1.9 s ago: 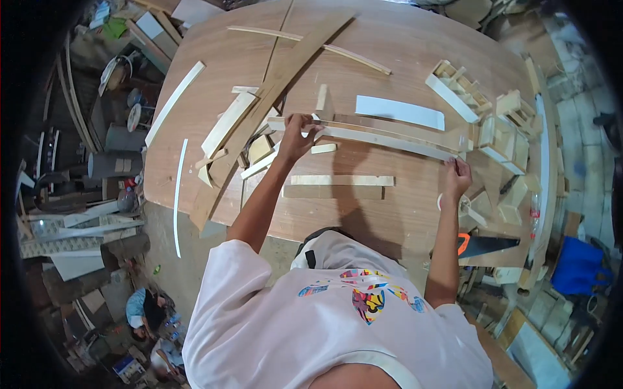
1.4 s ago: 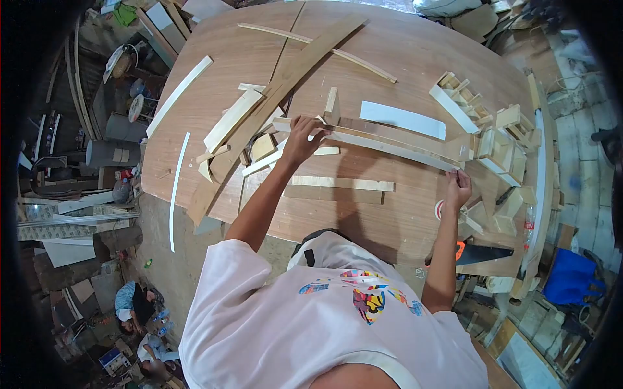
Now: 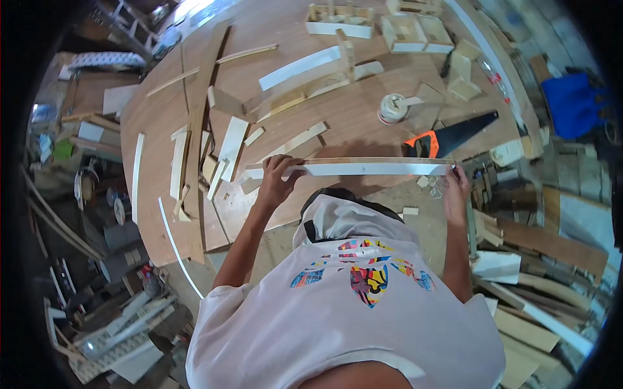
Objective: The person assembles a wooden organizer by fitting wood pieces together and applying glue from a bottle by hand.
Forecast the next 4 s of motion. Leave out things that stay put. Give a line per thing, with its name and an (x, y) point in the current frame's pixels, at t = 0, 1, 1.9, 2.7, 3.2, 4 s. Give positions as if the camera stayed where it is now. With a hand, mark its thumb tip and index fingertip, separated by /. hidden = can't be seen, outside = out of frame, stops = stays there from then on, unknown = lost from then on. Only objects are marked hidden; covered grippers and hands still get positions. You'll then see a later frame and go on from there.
long white-faced wood strip: (352, 167) (396, 168) (362, 190) (288, 132) (257, 54) (271, 58)
left hand: (302, 174)/(302, 161) (344, 163)/(348, 159) (337, 193)/(330, 172) (216, 176)/(210, 167) (175, 108)/(183, 109) (188, 101)/(195, 103)
right hand: (449, 168)/(449, 161) (481, 208)/(477, 197) (370, 233)/(369, 204) (403, 65)/(398, 50) (363, 6)/(365, 7) (359, 24)/(364, 25)

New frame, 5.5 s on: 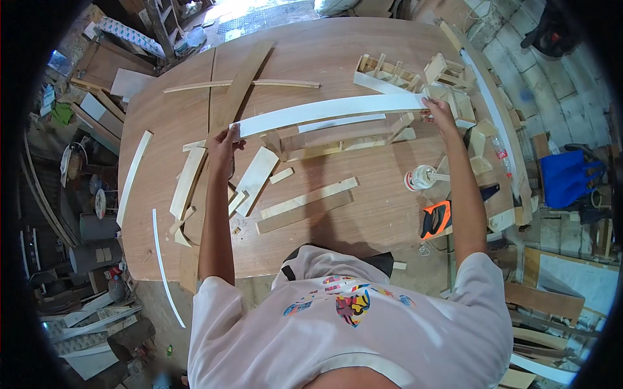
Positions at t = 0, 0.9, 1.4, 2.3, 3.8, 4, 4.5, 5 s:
left hand: (235, 126)/(240, 128) (221, 125)/(237, 131) (268, 206)/(265, 202) (284, 219)/(285, 215) stops
right hand: (423, 98)/(420, 101) (429, 100)/(425, 103) (389, 190)/(393, 180) (371, 240)/(375, 216) (367, 233)/(374, 217) stops

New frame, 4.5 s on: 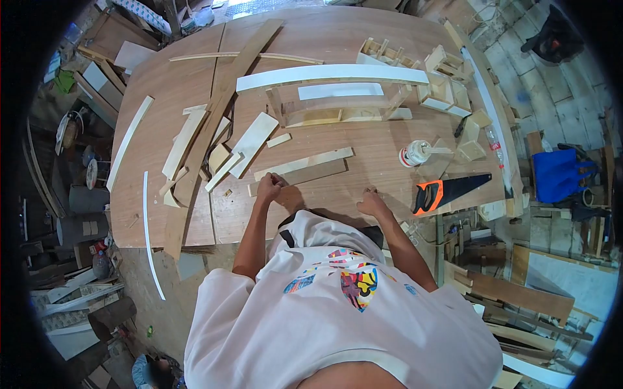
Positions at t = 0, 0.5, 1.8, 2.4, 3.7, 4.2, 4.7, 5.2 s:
long brown plywood plank: (211, 124) (211, 124) (211, 124) (211, 124) (187, 110) (186, 115) (192, 115) (204, 127)
left hand: (281, 183)/(277, 181) (280, 183)/(276, 181) (281, 184)/(276, 181) (230, 148)/(230, 150) (180, 130)/(180, 129) (180, 134)/(181, 129) (190, 138)/(188, 133) (212, 150)/(209, 147)

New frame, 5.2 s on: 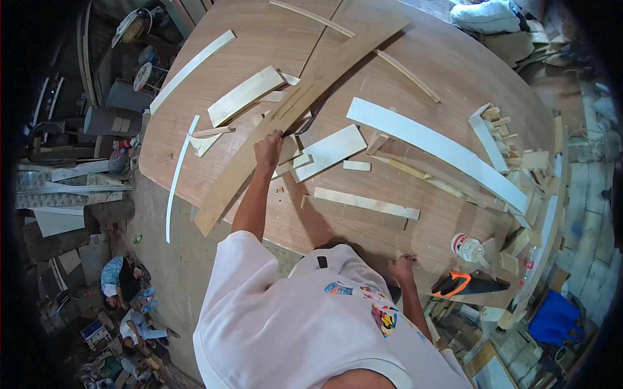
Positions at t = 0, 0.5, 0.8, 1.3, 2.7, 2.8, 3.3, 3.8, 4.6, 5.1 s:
long white-faced wood strip: (446, 146) (446, 146) (446, 146) (446, 146) (442, 146) (435, 158) (362, 254) (383, 250) (419, 251) (420, 247)
left hand: (282, 139)/(280, 132) (280, 139)/(277, 137) (280, 139)/(276, 139) (281, 157)/(278, 161) (284, 194)/(285, 196) (283, 194)/(285, 196) (286, 197)/(283, 201) (303, 198)/(300, 202) (334, 169)/(325, 138) (333, 172)/(326, 150)
right hand: (386, 262)/(407, 254) (386, 261)/(408, 254) (388, 261)/(399, 261) (399, 259)/(407, 245) (458, 181)/(466, 153) (455, 197)/(466, 167) (371, 279)/(374, 259) (383, 271)/(395, 257) (413, 270)/(428, 266) (417, 261)/(431, 259)

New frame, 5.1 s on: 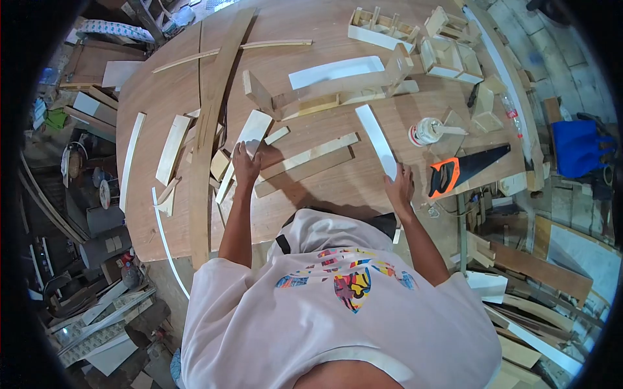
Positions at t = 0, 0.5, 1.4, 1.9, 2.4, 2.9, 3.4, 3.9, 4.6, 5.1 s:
left hand: (259, 154)/(242, 141) (299, 174)/(286, 161) (297, 175)/(288, 164) (295, 171)/(286, 158) (303, 105)/(305, 108) (293, 101)/(298, 102) (293, 101)/(296, 103) (293, 100)/(297, 103) (271, 107)/(263, 104) (268, 103)/(267, 106)
right hand: (387, 176)/(398, 165) (384, 172)/(396, 161) (385, 171)/(398, 164) (386, 172)/(400, 160) (367, 99)/(363, 97) (367, 82)/(366, 84) (367, 82)/(365, 83) unknown

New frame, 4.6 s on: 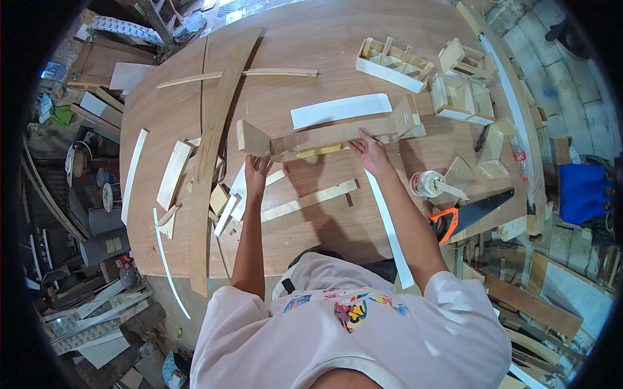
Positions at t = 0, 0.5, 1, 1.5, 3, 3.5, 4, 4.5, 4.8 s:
left hand: (268, 155)/(262, 148) (266, 149)/(266, 149) (266, 149)/(266, 148) (265, 150)/(266, 149) (318, 148)/(319, 130) (318, 147)/(319, 129) (317, 147)/(319, 129) (321, 144)/(320, 119) (306, 183)/(302, 178)
right hand: (361, 131)/(359, 130) (357, 132)/(354, 130) (353, 138)/(351, 135) (337, 151)/(347, 145) (335, 148)/(340, 140) (327, 148)/(331, 139) (327, 150)/(334, 140) (357, 153)/(356, 142) (377, 172)/(374, 168)

